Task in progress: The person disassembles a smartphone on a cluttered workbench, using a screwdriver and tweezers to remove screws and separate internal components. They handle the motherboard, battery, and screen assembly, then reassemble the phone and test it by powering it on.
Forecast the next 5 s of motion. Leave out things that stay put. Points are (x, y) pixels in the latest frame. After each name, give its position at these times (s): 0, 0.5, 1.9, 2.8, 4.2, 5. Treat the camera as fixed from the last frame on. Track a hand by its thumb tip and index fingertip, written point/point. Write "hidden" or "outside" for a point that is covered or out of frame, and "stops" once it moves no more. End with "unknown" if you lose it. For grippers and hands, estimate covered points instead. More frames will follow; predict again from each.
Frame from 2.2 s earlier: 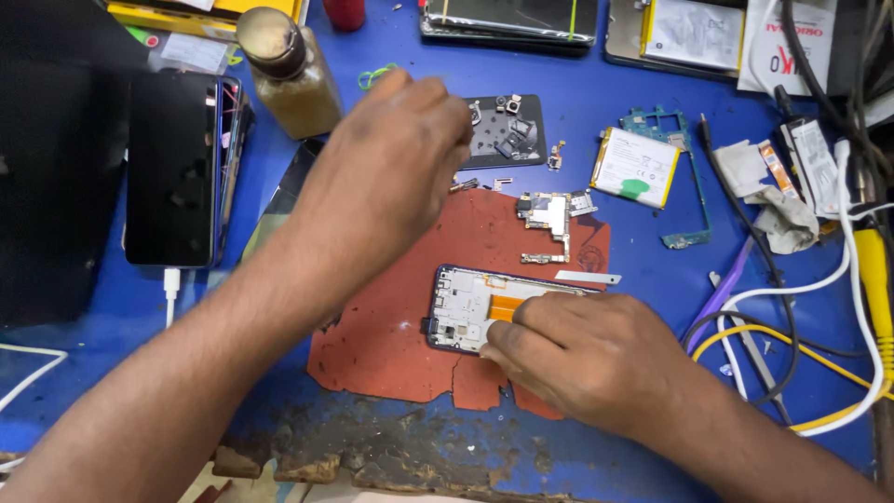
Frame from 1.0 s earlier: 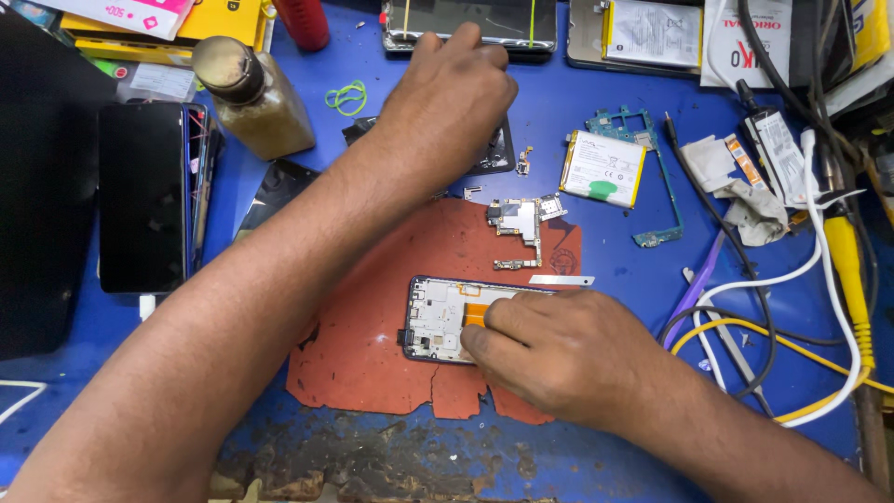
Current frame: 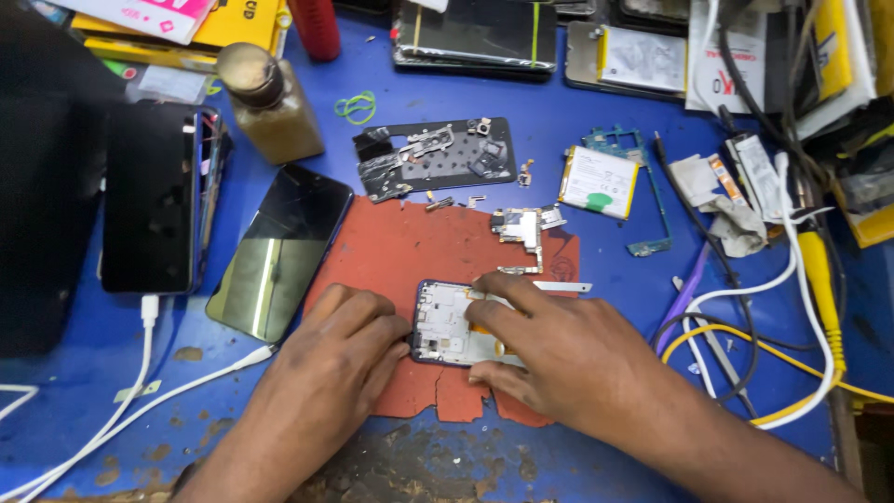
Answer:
gold precision screwdriver: (499, 345) (496, 341) (501, 349) (473, 365) (464, 397) (487, 393)
left hand: (401, 356)/(404, 335) (399, 358)/(401, 335) (388, 367)/(393, 343) (393, 368)/(395, 345) (406, 382)/(395, 360) (399, 379)/(394, 359)
right hand: (476, 382)/(466, 311) (472, 385)/(463, 308) (472, 379)/(469, 317) (440, 381)/(443, 338) (472, 372)/(451, 341) (475, 371)/(457, 347)

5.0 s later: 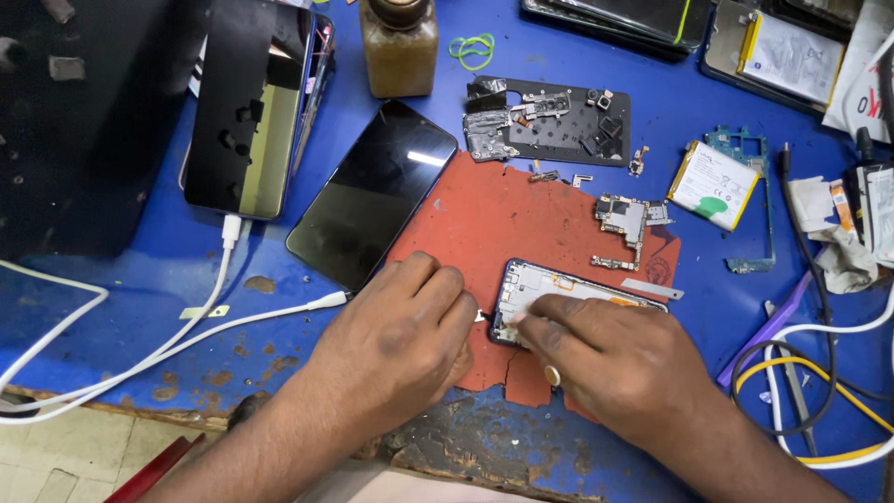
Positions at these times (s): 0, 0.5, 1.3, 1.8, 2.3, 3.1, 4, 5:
opened phone chassis with orange flex cable: (577, 313) (567, 314) (566, 315) (562, 318) (562, 318) (540, 321) (530, 306) (503, 314)
gold precision screwdriver: (550, 373) (577, 355) (585, 346) (614, 337) (761, 309) (776, 247) (735, 248) (752, 234)
small black and silver phone component: (482, 316) (469, 312) (487, 218) stops
left hand: (457, 342)/(458, 322) (452, 344)/(444, 326) (453, 220)/(462, 210) (449, 199)/(469, 172) (524, 262)/(522, 235) (473, 374)/(487, 294) (483, 279)/(492, 260) (559, 290)/(579, 289)
right hand: (538, 348)/(526, 321) (533, 339)/(547, 291) (544, 368)/(547, 265) (557, 334)/(572, 270) outside/(724, 298) (743, 242)/(805, 221) (701, 257)/(787, 190) (707, 250)/(808, 173)

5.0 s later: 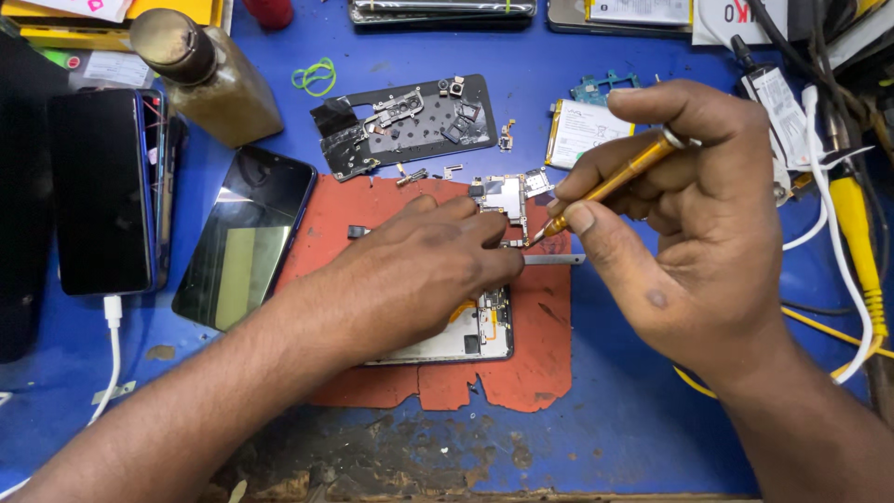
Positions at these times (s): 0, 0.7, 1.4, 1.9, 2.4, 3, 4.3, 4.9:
gold precision screwdriver: (610, 183) (635, 167) (604, 183) (606, 181) (633, 166) (566, 218) (518, 308) (610, 248)
left hand: (478, 285)/(503, 278) (462, 294)/(498, 290) (468, 301)/(511, 288) (456, 299)/(480, 306) (453, 333)/(490, 302) (435, 348)/(476, 298) (448, 380)/(464, 320) (447, 367)/(486, 305)
right hand: (578, 211)/(637, 105) (607, 181)/(691, 96) (583, 205)/(648, 116) (586, 205)/(643, 112) (609, 188)/(679, 95) (559, 246)/(570, 148) (513, 335)/(518, 310) (597, 265)/(616, 239)

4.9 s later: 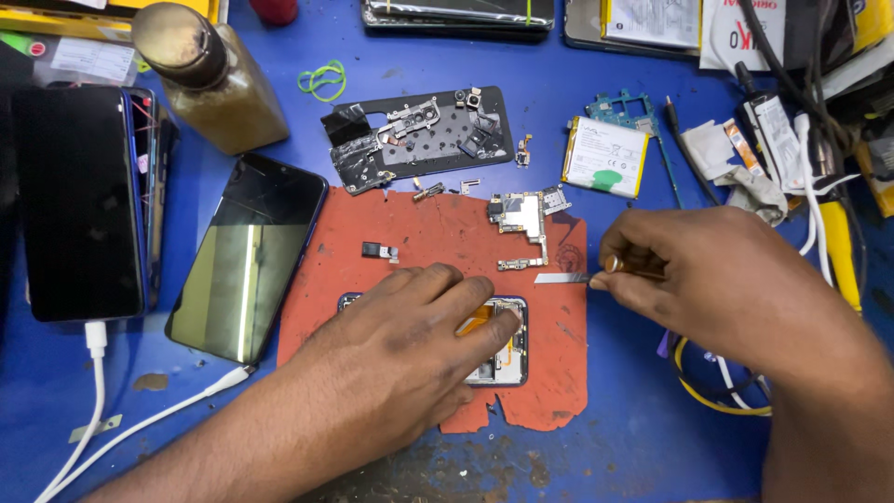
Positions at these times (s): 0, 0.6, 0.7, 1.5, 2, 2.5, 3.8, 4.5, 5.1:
gold precision screwdriver: (617, 265) (660, 271) stops
working smartphone in dark green case: hidden hidden hidden outside (891, 3) (868, 20) (878, 16) (872, 16) (848, 57)
left hand: (462, 388)/(504, 325) (456, 389)/(498, 340) (458, 392)/(502, 339) (457, 390)/(492, 344) (452, 391)/(493, 337) stops
right hand: (603, 281)/(620, 255) outside outside outside (748, 126)/(862, 26) (738, 131)/(840, 42) (738, 130)/(846, 42) (775, 148)/(857, 36) (830, 104)/(831, 46)

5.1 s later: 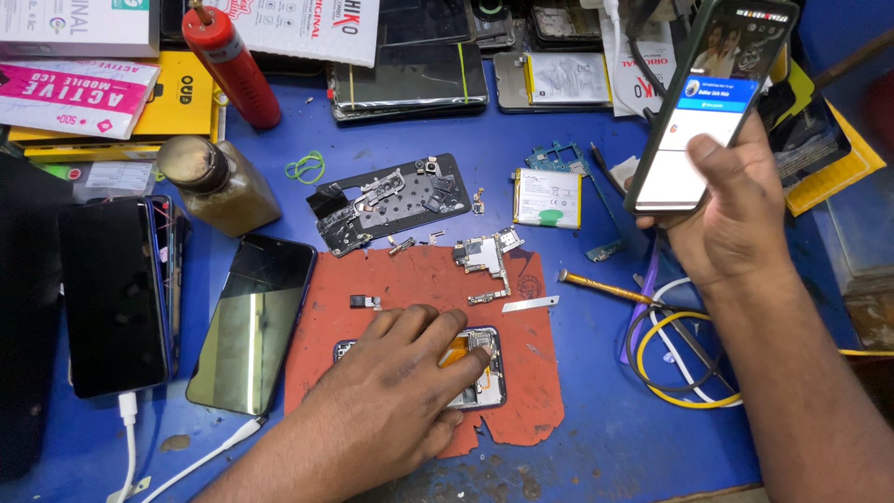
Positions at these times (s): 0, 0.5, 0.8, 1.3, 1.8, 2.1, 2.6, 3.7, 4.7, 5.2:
working smartphone in dark green case: (710, 106) (736, 110) (735, 108) (731, 109) (684, 152) (674, 164) (642, 162) (646, 160) (695, 114) (698, 107)
right hand: (699, 144)/(702, 96) (827, 99)/(705, 112) (837, 113)/(696, 108) (821, 106)/(699, 115) (768, 105)/(690, 93) (729, 108)/(674, 115) (688, 129)/(642, 118) (683, 134)/(647, 122) (682, 141)/(683, 98) (667, 191)/(686, 77)

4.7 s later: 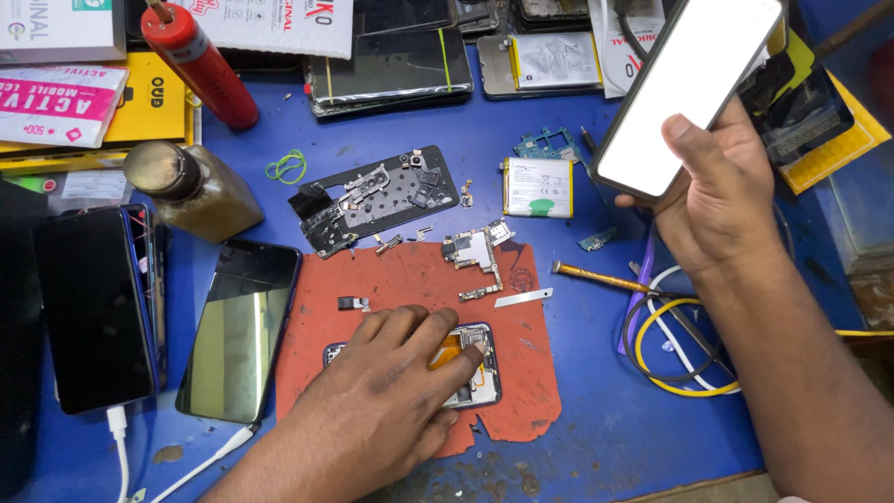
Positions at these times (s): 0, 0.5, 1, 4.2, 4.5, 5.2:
right hand: (674, 121)/(675, 75) (659, 174)/(676, 53) (700, 111)/(664, 95) unknown

